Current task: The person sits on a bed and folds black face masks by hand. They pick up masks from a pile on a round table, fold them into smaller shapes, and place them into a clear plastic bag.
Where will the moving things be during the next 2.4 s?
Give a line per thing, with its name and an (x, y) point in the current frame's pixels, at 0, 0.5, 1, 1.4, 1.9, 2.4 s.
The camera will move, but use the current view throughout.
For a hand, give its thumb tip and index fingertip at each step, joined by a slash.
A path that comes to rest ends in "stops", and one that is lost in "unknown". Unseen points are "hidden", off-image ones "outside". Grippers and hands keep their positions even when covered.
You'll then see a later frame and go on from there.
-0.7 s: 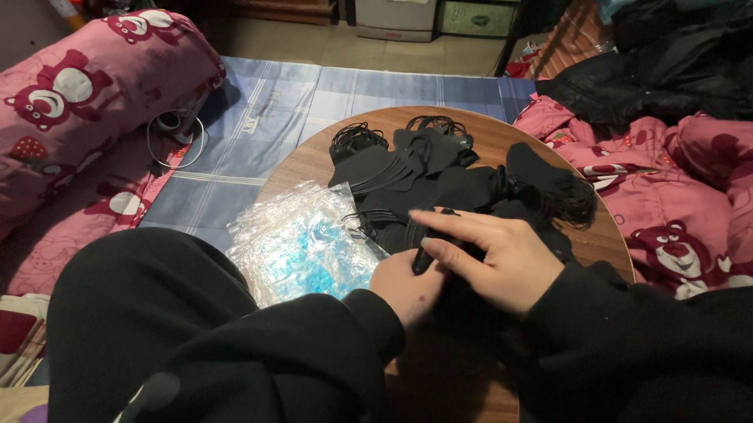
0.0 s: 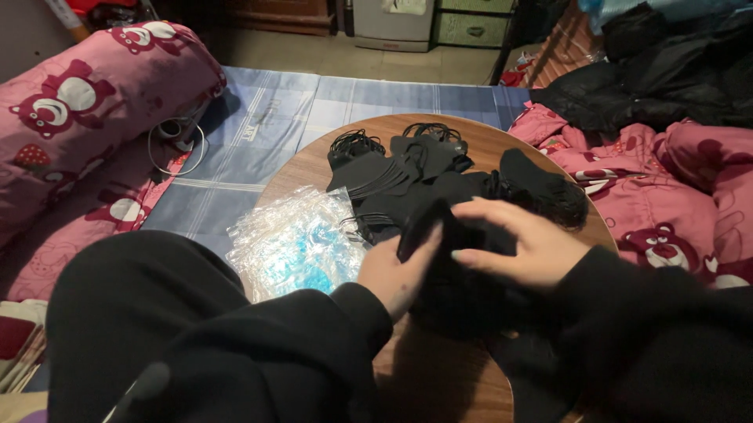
stack of black face masks: (447, 244) (451, 222) (449, 229) (448, 232) (447, 235) (445, 238)
clear plastic bag with blue print: (298, 255) (298, 255) (307, 265) (301, 264) (310, 273) (305, 281)
left hand: (445, 234)/(429, 265) (350, 224)/(338, 249) (268, 240)/(235, 250) (261, 234)/(237, 245) (281, 224)/(268, 231) (286, 209)/(290, 218)
right hand: (461, 264)/(457, 216) (475, 215)/(477, 218) (470, 223)/(473, 223) (470, 224)/(473, 227) (468, 226)/(470, 227) (465, 230)/(466, 230)

